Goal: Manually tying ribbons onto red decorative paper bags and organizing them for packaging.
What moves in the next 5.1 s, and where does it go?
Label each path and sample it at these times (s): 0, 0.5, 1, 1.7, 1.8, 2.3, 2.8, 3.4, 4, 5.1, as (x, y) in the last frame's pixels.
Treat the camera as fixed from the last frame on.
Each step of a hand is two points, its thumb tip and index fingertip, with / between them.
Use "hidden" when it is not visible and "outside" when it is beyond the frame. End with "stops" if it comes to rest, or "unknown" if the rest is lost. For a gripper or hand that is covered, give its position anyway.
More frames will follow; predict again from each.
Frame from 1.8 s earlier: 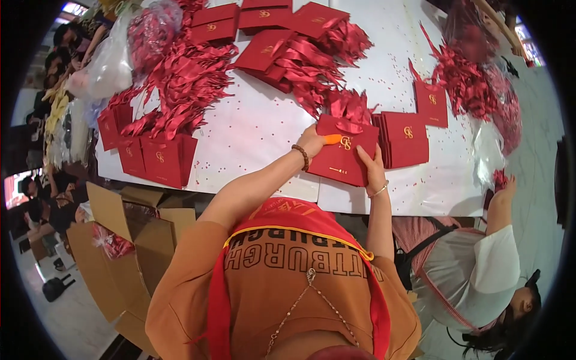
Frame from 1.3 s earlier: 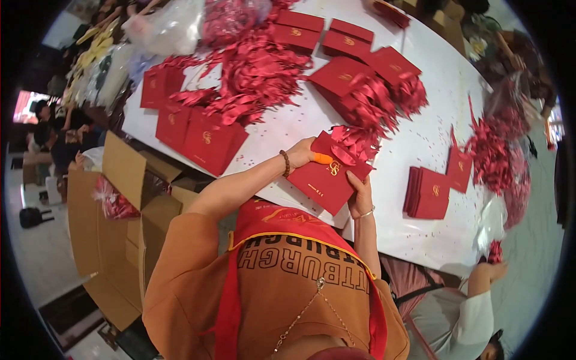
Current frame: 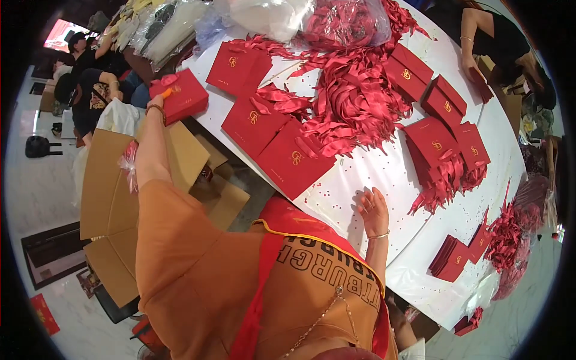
stack of red paper bags with ribbons: (179, 95) (203, 100) (194, 94) (195, 93) (194, 92) (193, 93) (200, 96) stops
stack of red paper bags with ribbons: (433, 149) (433, 149) (433, 149) (433, 149) (433, 149) (433, 149) (433, 151) (426, 167) (423, 185) (406, 200)
left hand: (165, 74)/(172, 72) (179, 102)/(184, 98) (182, 92)/(190, 93) (196, 79)/(193, 82) (193, 76)/(189, 79) (180, 81)/(171, 81) (381, 86)/(387, 80) (421, 152)/(426, 143) (400, 182)/(414, 157) (398, 145)/(402, 166)
right hand: (375, 193)/(372, 187) (375, 194)/(373, 188) (426, 202)/(426, 194) (455, 187)/(454, 183) (456, 188)/(455, 184) (453, 179)/(453, 176) (425, 166)/(448, 178) (412, 186)/(432, 185) (451, 224)/(464, 223) (393, 211)/(437, 195)

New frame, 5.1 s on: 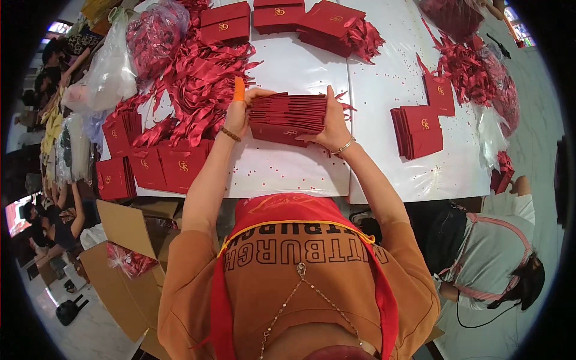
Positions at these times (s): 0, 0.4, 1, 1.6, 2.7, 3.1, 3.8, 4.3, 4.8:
stack of red paper bags with ribbons: (288, 117) (304, 123) (310, 120) (291, 140) (297, 122) (298, 117) (312, 123) (309, 123) (303, 102)
left hand: (243, 84)/(271, 94) (290, 128)/(301, 103) (293, 119)/(289, 102) (276, 130)/(277, 107) (291, 131)/(288, 110) (289, 126)/(289, 100) (305, 138)/(295, 114) (275, 124)/(277, 114) (290, 110)/(298, 91)
right hand: (300, 136)/(326, 86) (298, 129)/(309, 106) (306, 136)/(322, 118) (315, 142)/(308, 125) (291, 131)/(283, 110) (291, 126)/(288, 104) (311, 132)/(310, 118) (292, 124)/(294, 122) (330, 91)/(314, 82)

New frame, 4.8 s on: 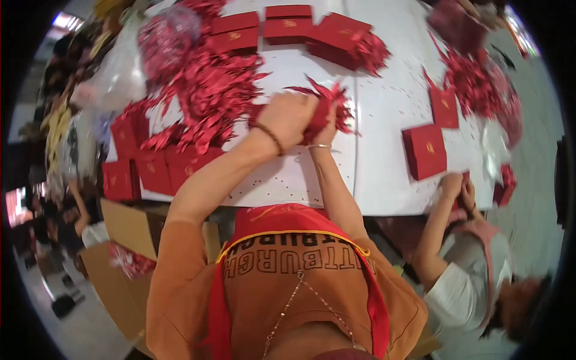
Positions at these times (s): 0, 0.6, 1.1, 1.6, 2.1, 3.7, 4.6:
stack of red paper bags with ribbons: (311, 115) (282, 123) (295, 105) (292, 98) (297, 97) (283, 99) (283, 99)
left hand: (298, 122)/(305, 104) (286, 113)/(286, 93) (303, 97)/(305, 79) (287, 88)/(289, 77) (287, 83)/(275, 56) (117, 53)/(103, 58) (161, 77)/(164, 72)
right hand: (337, 105)/(321, 95) (292, 116)/(296, 108) (307, 93)/(311, 84) (342, 118)/(347, 111) (361, 325)/(333, 354) (210, 116)/(212, 112) (150, 57)/(170, 49)

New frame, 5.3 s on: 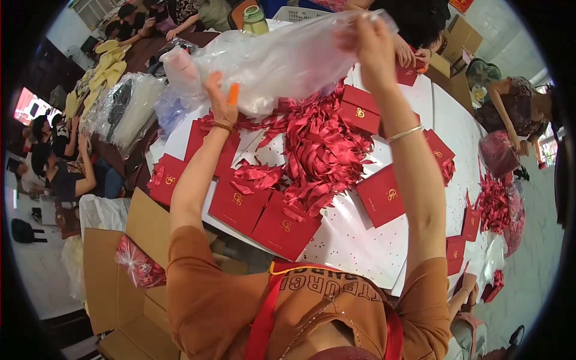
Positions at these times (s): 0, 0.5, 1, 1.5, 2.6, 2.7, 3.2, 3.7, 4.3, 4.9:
clear plastic bag: (292, 58) (402, 118) (422, 220) (404, 246) (410, 241) (410, 238) (426, 251) (425, 235) (424, 231) (410, 228)
left hand: (249, 89)/(230, 74) (235, 102)/(225, 82) (377, 182)/(384, 175) (337, 244)/(340, 231) (371, 201)/(362, 205) (384, 200)/(374, 204) (404, 239)/(405, 230) (409, 254)/(415, 234) (399, 236)/(402, 234) (374, 229)/(376, 219)
right hand: (360, 17)/(348, 22) (503, 152)/(500, 145) (445, 270)/(446, 263) (431, 281)/(427, 279) (435, 285)/(432, 285) (435, 285)/(432, 285) (416, 256)/(414, 248) (417, 249)/(412, 249) (401, 254)/(405, 255) (416, 260)/(423, 257)

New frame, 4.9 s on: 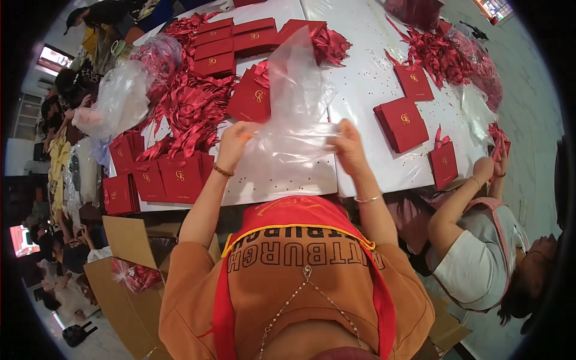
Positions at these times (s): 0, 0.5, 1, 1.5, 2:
clear plastic bag: (293, 112) (310, 131) (337, 99) (352, 139) (344, 117)
left hand: (257, 136)/(256, 126) (269, 144)/(272, 126) (338, 151)/(342, 141) (356, 204)/(372, 178) (330, 84)/(329, 65)
right hand: (326, 141)/(333, 134) (360, 131)/(363, 119) (318, 129)/(307, 118) (375, 160)/(357, 138) (335, 78)/(333, 80)

